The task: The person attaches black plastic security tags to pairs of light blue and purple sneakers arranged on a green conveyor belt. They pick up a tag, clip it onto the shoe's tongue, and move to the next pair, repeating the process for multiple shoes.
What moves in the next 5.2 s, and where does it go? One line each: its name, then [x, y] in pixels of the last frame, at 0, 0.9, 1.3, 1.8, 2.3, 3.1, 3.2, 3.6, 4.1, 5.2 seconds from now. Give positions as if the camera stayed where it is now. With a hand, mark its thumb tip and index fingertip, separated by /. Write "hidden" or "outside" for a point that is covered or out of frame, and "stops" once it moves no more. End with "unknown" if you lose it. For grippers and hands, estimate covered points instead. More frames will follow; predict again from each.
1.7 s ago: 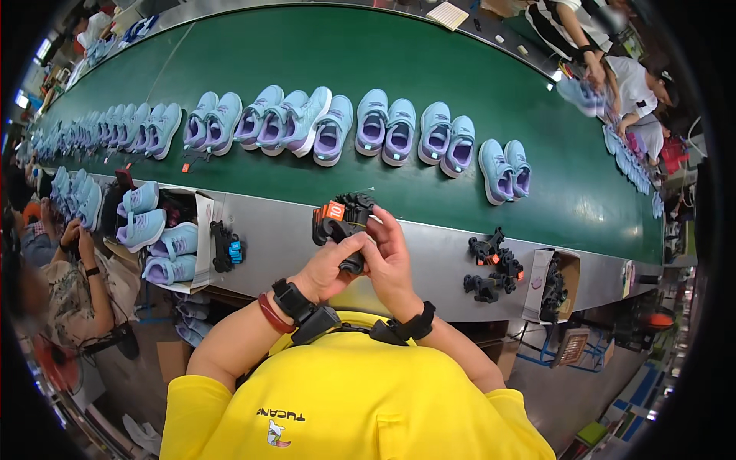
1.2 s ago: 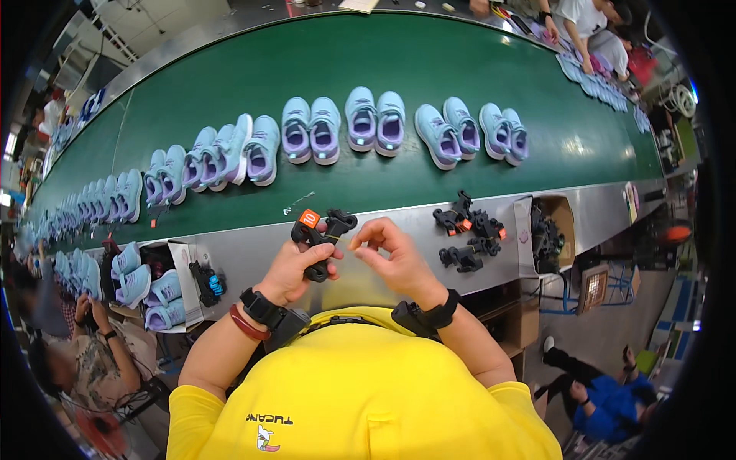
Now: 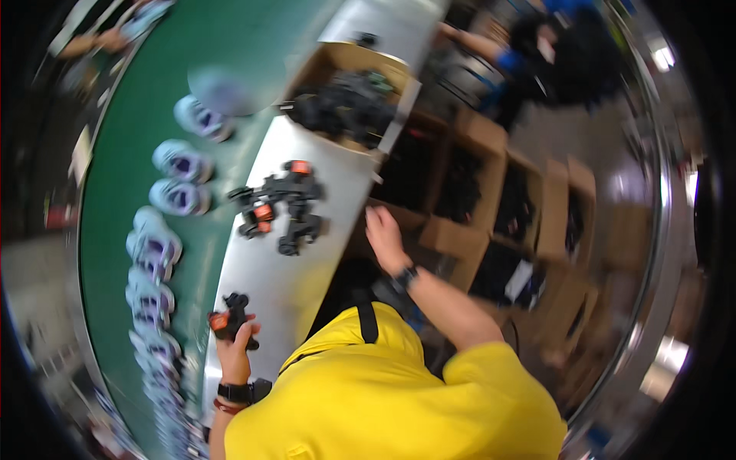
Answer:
bundle of black plastic tags: [233, 320] [280, 290] hidden hidden hidden [307, 263] stops
black hook tag with orange label: hidden hidden [187, 374] [187, 385] [180, 389] [183, 379] [183, 379] [181, 378] [178, 391] [177, 399]
left hand: [246, 325]/[236, 309] [184, 384]/[176, 380] [169, 377]/[168, 372] [173, 381]/[173, 378] [172, 386]/[169, 380] [182, 392]/[182, 382] [183, 392]/[182, 383] [182, 393]/[182, 384] [179, 402]/[173, 389] [186, 360]/[173, 350]
right hand: [368, 211]/[365, 221] [253, 313]/[244, 304] [182, 371]/[189, 372] [183, 386]/[187, 386] [177, 387]/[182, 390] [177, 372]/[171, 367] [177, 372]/[172, 367] [176, 370]/[176, 365] [169, 372]/[168, 370] [174, 314]/[162, 308]

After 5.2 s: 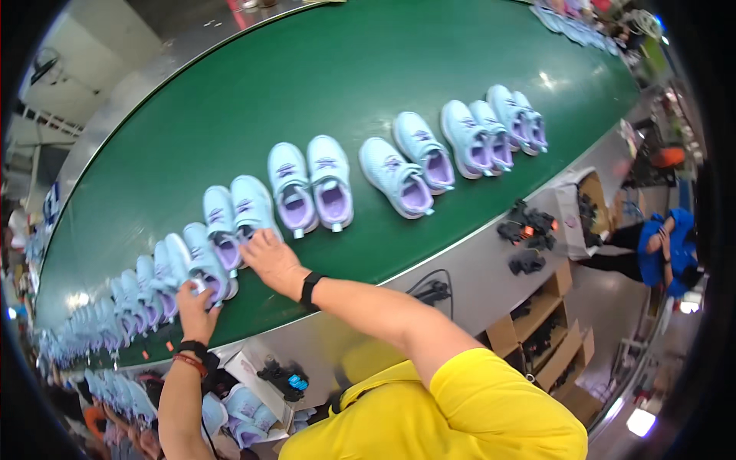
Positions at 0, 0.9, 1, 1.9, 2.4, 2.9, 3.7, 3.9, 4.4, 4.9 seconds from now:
bundle of black plastic tags: [428, 293] [428, 293] [425, 301] [479, 272] stops
black hook tag with orange label: hidden hidden hidden [274, 322] [266, 341] [275, 324] [250, 319] [247, 310] stops
light blue and purple sneaker: [184, 264] [219, 252] [216, 258] [230, 269] [222, 282] [224, 283] [219, 276] stops
light blue and purple sneaker: [208, 260] [254, 238] [250, 243] [241, 245] [241, 245] [241, 245] [241, 245] [245, 239] [231, 247] [229, 245]
light blue and purple sneaker: [222, 224] [269, 208] stops
light blue and purple sneaker: [255, 213] [288, 204] stops
left hand: [216, 311]/[208, 292] [262, 282]/[260, 269] [256, 287]/[252, 269] [248, 312]/[248, 299] [248, 312]/[249, 306] [248, 314]/[248, 309] [245, 324]/[249, 301] [237, 321]/[245, 307] stops
right hand: [256, 263]/[243, 246] [393, 269]/[389, 255] [429, 292]/[426, 281] [282, 326]/[283, 323] [272, 342]/[272, 343] [278, 330]/[279, 331] [249, 305]/[256, 308] [283, 269]/[279, 270] [262, 288]/[263, 284] [260, 283]/[263, 283]

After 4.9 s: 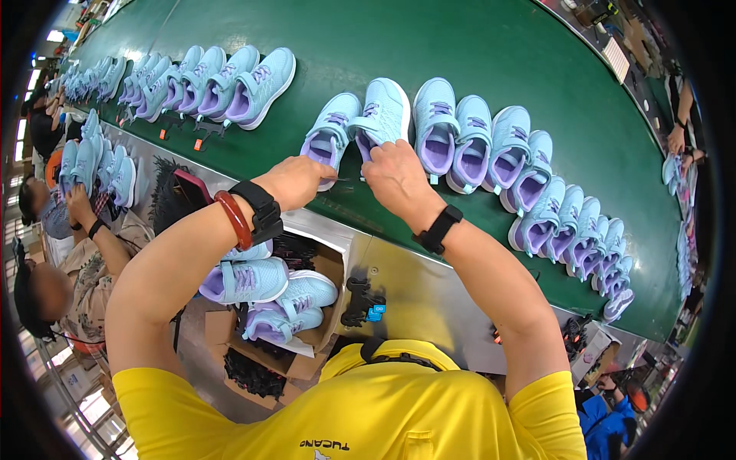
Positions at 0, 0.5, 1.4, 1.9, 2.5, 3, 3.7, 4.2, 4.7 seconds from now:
bundle of black plastic tags: [496, 325] [496, 325] [518, 325] [550, 332] stops
black hook tag with orange label: [337, 179] [385, 171] stops
black hook tag with orange label: hidden hidden hidden [518, 304] [420, 218] [420, 218] [421, 218] [420, 192] [410, 194]
light blue and purple sneaker: [330, 136] [360, 112] [339, 118] stops
light blue and purple sneaker: [436, 127] [436, 127] [412, 121] [413, 136] [414, 134] [413, 134] [415, 132] [404, 133] [393, 137]
light blue and purple sneaker: [470, 144] [470, 144] [470, 144] [470, 144] [470, 144] [470, 144] [470, 144] [455, 141] [452, 136]
left hand: [308, 183]/[332, 176] [319, 151]/[350, 141] [388, 175]/[414, 146] [401, 181]/[405, 173] [402, 186]/[406, 178] [403, 185]/[408, 176] [396, 195]/[426, 187] [388, 190]/[404, 185] [378, 192]/[393, 186]
right hand: [373, 175]/[375, 177] [428, 213]/[428, 202] [510, 328]/[513, 324] [520, 302]/[520, 301] [419, 216]/[412, 219] [418, 219]/[409, 217] [426, 208]/[417, 213] [448, 197]/[453, 191] [436, 193]/[439, 191]

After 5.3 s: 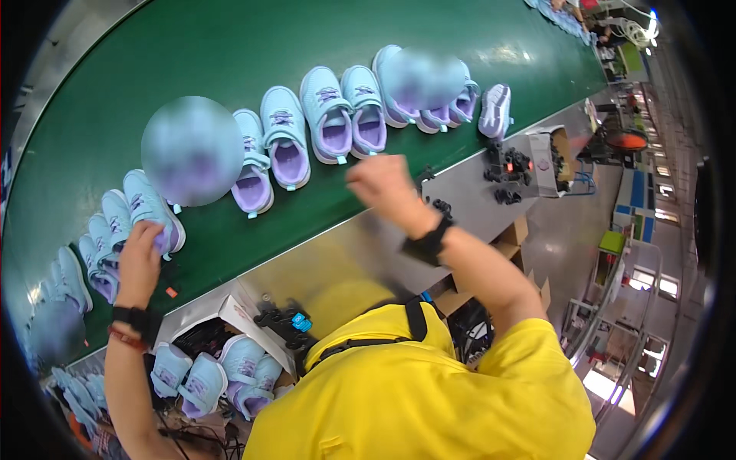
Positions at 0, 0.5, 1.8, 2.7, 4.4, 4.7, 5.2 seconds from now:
black hook tag with orange label: [424, 181] [408, 190] [195, 249] [182, 225] [173, 230] [170, 228] hidden
light blue and purple sneaker: [121, 222] [108, 234] stops
light blue and purple sneaker: [153, 210] [126, 213] stops
light blue and purple sneaker: [175, 155] hidden [150, 176] [146, 185] [150, 198] [146, 197] [133, 178]
light blue and purple sneaker: [215, 149] [215, 149] [215, 149] [184, 148] [164, 155] [169, 144] [155, 168]
left hand: [148, 249]/[157, 225] [169, 216]/[169, 193] [166, 223]/[171, 210] [163, 242]/[175, 215] [160, 247]/[167, 226] [155, 249]/[161, 227] [163, 242]/[176, 214]
right hand: [351, 191]/[351, 184] [407, 189]/[411, 179] [184, 244]/[187, 250] [212, 197]/[207, 190] [185, 202]/[189, 199] [181, 201]/[180, 199] [317, 154]/[314, 138]

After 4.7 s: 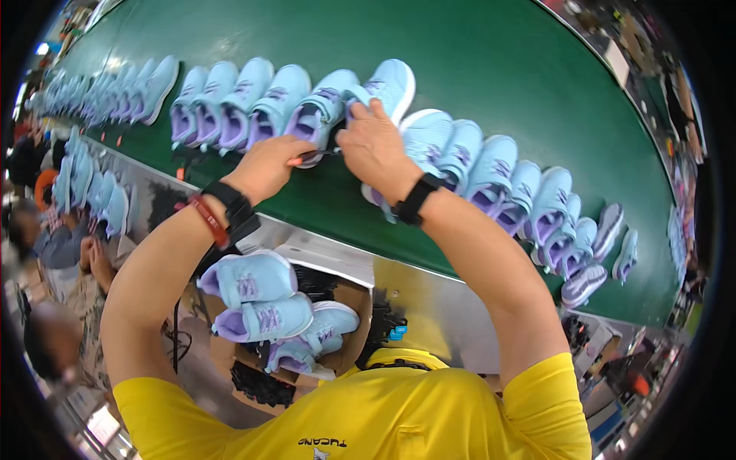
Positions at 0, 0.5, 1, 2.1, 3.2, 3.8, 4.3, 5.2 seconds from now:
black hook tag with orange label: [316, 154] hidden hidden [290, 172] stops
black hook tag with orange label: hidden hidden hidden hidden [521, 322] [447, 234] [439, 236] [435, 204]
light blue and purple sneaker: [321, 113] [358, 94] [342, 100] stops
light blue and purple sneaker: [383, 97] [385, 113] stops
light blue and purple sneaker: [419, 147] [419, 147] [397, 137] [443, 151] [455, 151] [433, 152] [442, 143] [421, 150]
light blue and purple sneaker: [458, 156] [458, 156] [438, 159] [489, 169] [505, 174] [505, 174] [505, 174] [486, 155]
light blue and purple sneaker: [583, 285] [583, 285] [583, 277] [617, 230] [615, 221] stops
light blue and purple sneaker: [607, 231] [607, 231] [607, 231] [627, 243] [621, 244] stops
left hand: [289, 158]/[311, 147] [312, 165]/[344, 156] [392, 183]/[379, 164] [455, 196]/[443, 186] [434, 193]/[444, 190] [434, 208]/[439, 202] [439, 209]/[459, 204] [411, 210]/[431, 202]
right hand: [347, 145]/[348, 143] [484, 217]/[493, 206] [570, 284]/[589, 287] [601, 257]/[611, 251] [533, 327]/[535, 324] [461, 251]/[465, 225] [463, 236]/[454, 227] [473, 217]/[482, 213]

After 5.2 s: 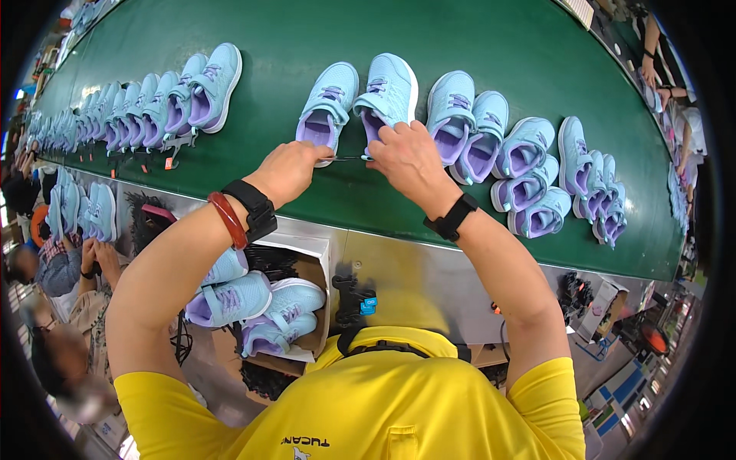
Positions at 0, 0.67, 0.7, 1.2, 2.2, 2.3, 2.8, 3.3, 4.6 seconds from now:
black hook tag with orange label: [342, 159] [313, 158] [311, 158] [287, 157] stops
black hook tag with orange label: hidden hidden hidden hidden [394, 194] [395, 198] [395, 167] [397, 180] [388, 189]
light blue and purple sneaker: [327, 110] [307, 83] stops
light blue and purple sneaker: [388, 99] [358, 96] stops
light blue and purple sneaker: [450, 115] [450, 115] [450, 115] [431, 120] [418, 110] [418, 110] [399, 117] [401, 117] [408, 113]
light blue and purple sneaker: [482, 136] [482, 136] [482, 136] [482, 136] [482, 136] [482, 136] [455, 115] [453, 109] [437, 119]
light blue and purple sneaker: [524, 146] [524, 146] [524, 146] [524, 146] [524, 146] [524, 146] [524, 146] [524, 146] [506, 116]
light blue and purple sneaker: [526, 184] [526, 184] [526, 184] [526, 184] [526, 184] [526, 184] [526, 184] [526, 184] [524, 142]
light blue and purple sneaker: [541, 213] [541, 213] [541, 213] [541, 213] [541, 213] [541, 213] [541, 213] [541, 213] [542, 173]
left hand: [305, 165]/[327, 155] [384, 174]/[415, 158] [391, 173]/[420, 154] [404, 173]/[412, 149] [386, 166]/[403, 154] [382, 175]/[407, 162] [365, 168]/[387, 160] [370, 180]/[394, 166] [478, 179]/[481, 163]
right hand: [374, 163]/[382, 157] [528, 266]/[533, 259] [531, 275]/[536, 267] [515, 300]/[521, 289] [409, 205]/[400, 185] [421, 194]/[413, 179] [433, 178]/[446, 169] [434, 167]/[435, 163] [540, 220]/[541, 211]

